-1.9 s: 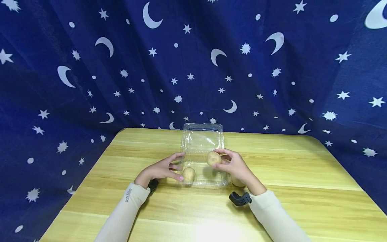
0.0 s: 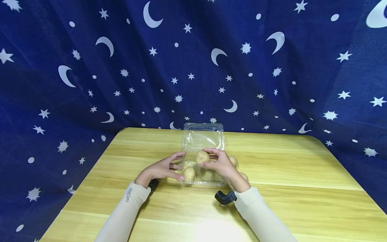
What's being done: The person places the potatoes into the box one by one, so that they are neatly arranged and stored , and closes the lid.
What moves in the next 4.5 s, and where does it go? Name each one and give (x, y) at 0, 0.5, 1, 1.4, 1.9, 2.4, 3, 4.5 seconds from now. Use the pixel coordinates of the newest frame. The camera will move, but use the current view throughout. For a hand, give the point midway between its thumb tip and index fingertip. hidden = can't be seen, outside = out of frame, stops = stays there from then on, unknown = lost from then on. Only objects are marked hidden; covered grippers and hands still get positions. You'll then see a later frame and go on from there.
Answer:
round yellow potato: (202, 158) (199, 158) (196, 160) (194, 159) (192, 159) stops
right hand: (206, 159) (203, 159) (200, 160) stops

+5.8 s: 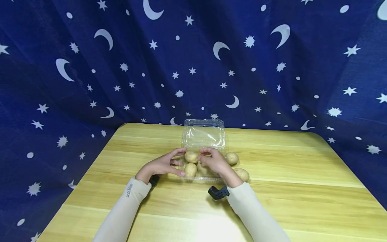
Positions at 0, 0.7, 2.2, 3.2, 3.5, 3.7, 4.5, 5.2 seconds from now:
right hand: (202, 157) (207, 156) (224, 158) (238, 161) (239, 162) (241, 163) (246, 170) (246, 177)

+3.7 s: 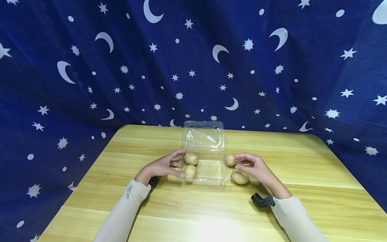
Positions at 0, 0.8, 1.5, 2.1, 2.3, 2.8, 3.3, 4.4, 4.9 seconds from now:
oval yellow potato: (239, 177) (239, 177) (240, 177) (240, 177) (240, 175) (241, 173) (239, 169) (230, 167) (225, 166)
right hand: (240, 164) (246, 171) (246, 178) (246, 177) (246, 177) (246, 174) (245, 171) (236, 168) (231, 167)

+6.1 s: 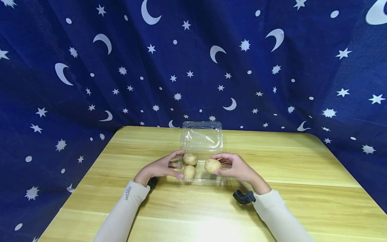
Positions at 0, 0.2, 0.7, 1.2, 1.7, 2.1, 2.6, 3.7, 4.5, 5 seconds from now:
oval yellow potato: (213, 166) (212, 166) (209, 168) (207, 169) (204, 171) (203, 172) (203, 173) (203, 174) stops
right hand: (218, 168) (216, 168) (213, 170) (211, 171) (209, 172) (208, 173) (207, 174) (209, 175) (211, 170) (214, 163)

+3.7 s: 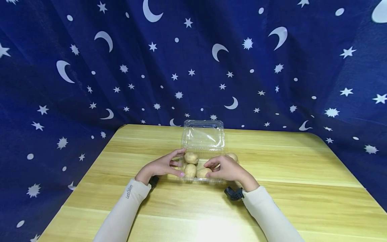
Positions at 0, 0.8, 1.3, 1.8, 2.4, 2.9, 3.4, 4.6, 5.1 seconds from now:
right hand: (210, 174) (213, 169) (216, 163) (219, 160) (229, 152) (235, 151) (237, 152) (236, 160) (237, 159)

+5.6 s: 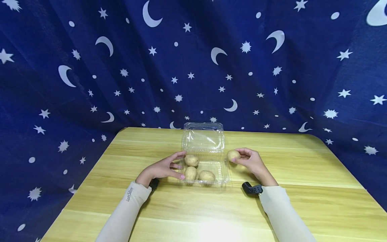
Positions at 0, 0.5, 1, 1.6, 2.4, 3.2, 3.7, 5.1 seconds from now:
round yellow potato: (233, 156) (234, 154) (232, 152) (226, 153) (219, 155) (213, 158) (211, 159) (207, 163)
right hand: (239, 157) (240, 154) (237, 152) (231, 154) (224, 156) (217, 159) (215, 160) (211, 164)

